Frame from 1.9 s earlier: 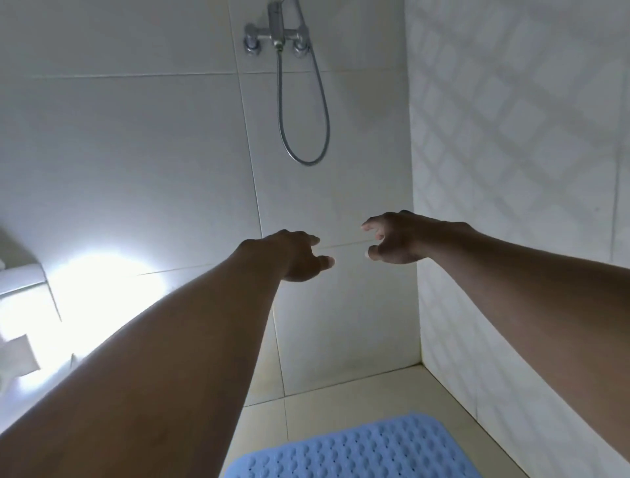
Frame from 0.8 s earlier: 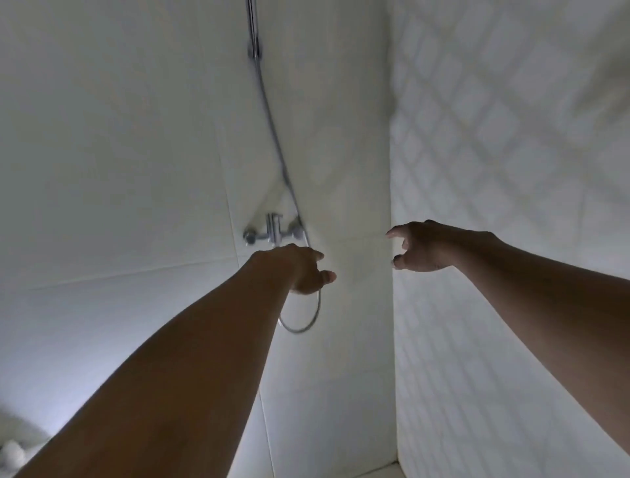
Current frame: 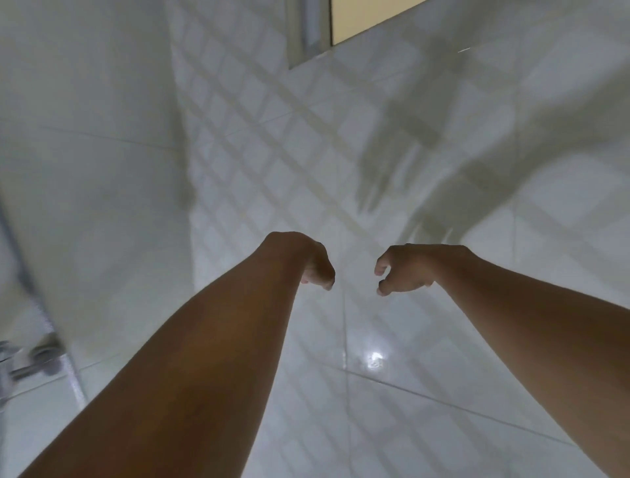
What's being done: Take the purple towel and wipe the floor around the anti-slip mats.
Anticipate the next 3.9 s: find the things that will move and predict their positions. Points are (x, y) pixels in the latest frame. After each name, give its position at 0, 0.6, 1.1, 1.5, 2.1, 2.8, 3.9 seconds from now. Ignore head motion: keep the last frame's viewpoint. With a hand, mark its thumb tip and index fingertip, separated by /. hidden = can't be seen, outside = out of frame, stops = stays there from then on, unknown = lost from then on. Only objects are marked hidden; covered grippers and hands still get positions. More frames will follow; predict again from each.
left hand: (329, 287)/(319, 275) outside unknown

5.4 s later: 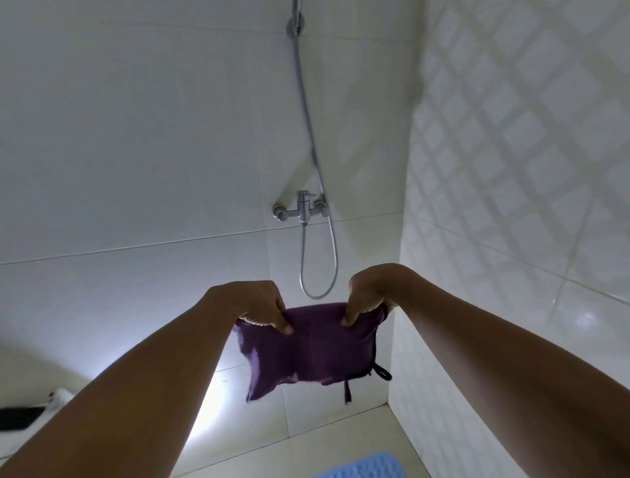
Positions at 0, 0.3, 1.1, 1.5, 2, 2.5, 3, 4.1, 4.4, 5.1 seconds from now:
purple towel: (315, 345) (272, 339) (231, 328) (230, 319) (241, 320) (221, 347) (217, 394) outside outside outside
left hand: (292, 332)/(281, 329) (248, 309)/(221, 323) (210, 333)/(225, 320) (189, 306)/(200, 304) (214, 310)/(220, 329) (197, 343)/(200, 315) (203, 405)/(186, 400) outside outside outside
right hand: (346, 328)/(356, 316) (290, 313)/(306, 321) (233, 307)/(232, 309) (240, 303)/(242, 310) (235, 282)/(234, 289) (225, 348)/(224, 340) (221, 383)/(223, 374) outside outside outside

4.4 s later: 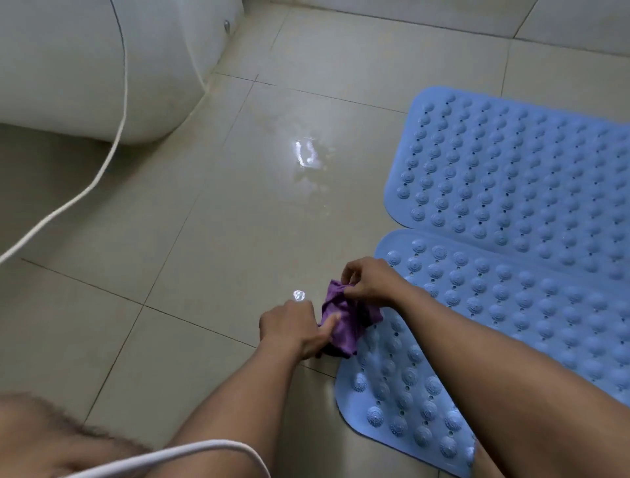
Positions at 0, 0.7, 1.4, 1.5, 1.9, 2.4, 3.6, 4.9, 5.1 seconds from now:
purple towel: (345, 317) (368, 262) (391, 134) (397, 119) (406, 107) (416, 82) (530, 80) outside outside
left hand: (335, 317)/(304, 320) (374, 280)/(374, 249) (396, 145)/(394, 120) (402, 131)/(400, 107) (415, 125)/(397, 105) (425, 99)/(412, 78) (500, 147)/(494, 118) outside/(629, 219) outside
right hand: (345, 290)/(344, 288) (404, 242)/(413, 225) (456, 132)/(472, 115) (460, 129)/(476, 113) (457, 136)/(474, 121) (456, 137)/(471, 122) (540, 148)/(559, 139) outside outside

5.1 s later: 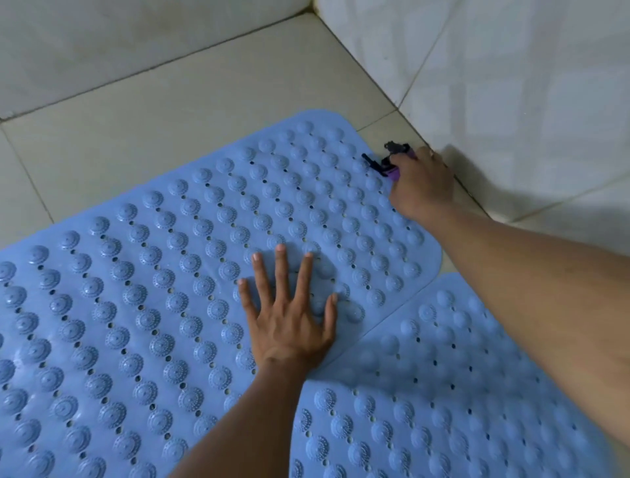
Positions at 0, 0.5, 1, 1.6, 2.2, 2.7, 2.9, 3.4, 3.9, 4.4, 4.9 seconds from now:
purple towel: (397, 166) (491, 267) outside outside outside outside outside outside outside outside outside
left hand: (334, 293)/(303, 252) (358, 322)/(336, 270) outside/(421, 442) outside/(429, 443) outside outside outside outside outside outside outside
right hand: (398, 187)/(394, 163) (491, 298)/(475, 265) outside/(626, 463) outside outside outside outside outside outside outside outside

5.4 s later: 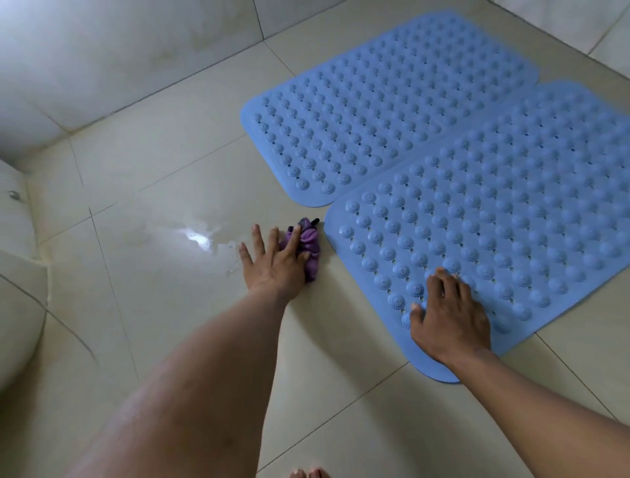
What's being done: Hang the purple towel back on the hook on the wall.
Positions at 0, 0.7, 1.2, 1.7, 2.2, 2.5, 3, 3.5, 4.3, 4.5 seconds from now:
purple towel: (303, 249) (370, 188) outside outside outside outside hidden hidden hidden hidden
left hand: (303, 249)/(296, 225) (354, 183)/(358, 164) outside outside outside outside unknown
right hand: (417, 305)/(432, 279) (396, 173)/(386, 146) outside outside outside outside unknown

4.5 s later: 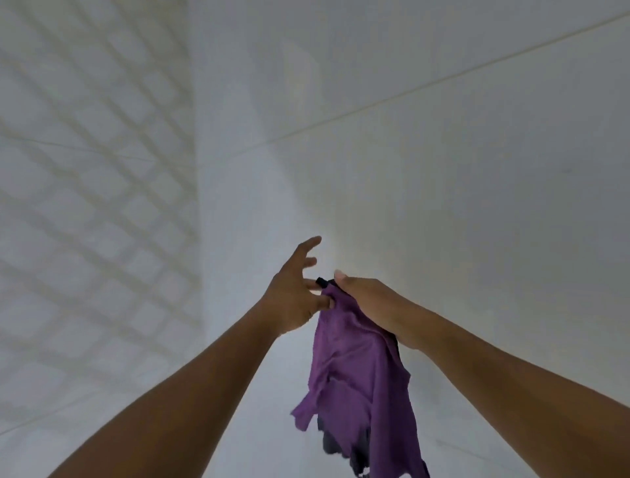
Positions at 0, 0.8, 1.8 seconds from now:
purple towel: (361, 384) outside outside
left hand: (334, 307)/(322, 237) outside outside
right hand: (336, 274)/(326, 300) outside outside

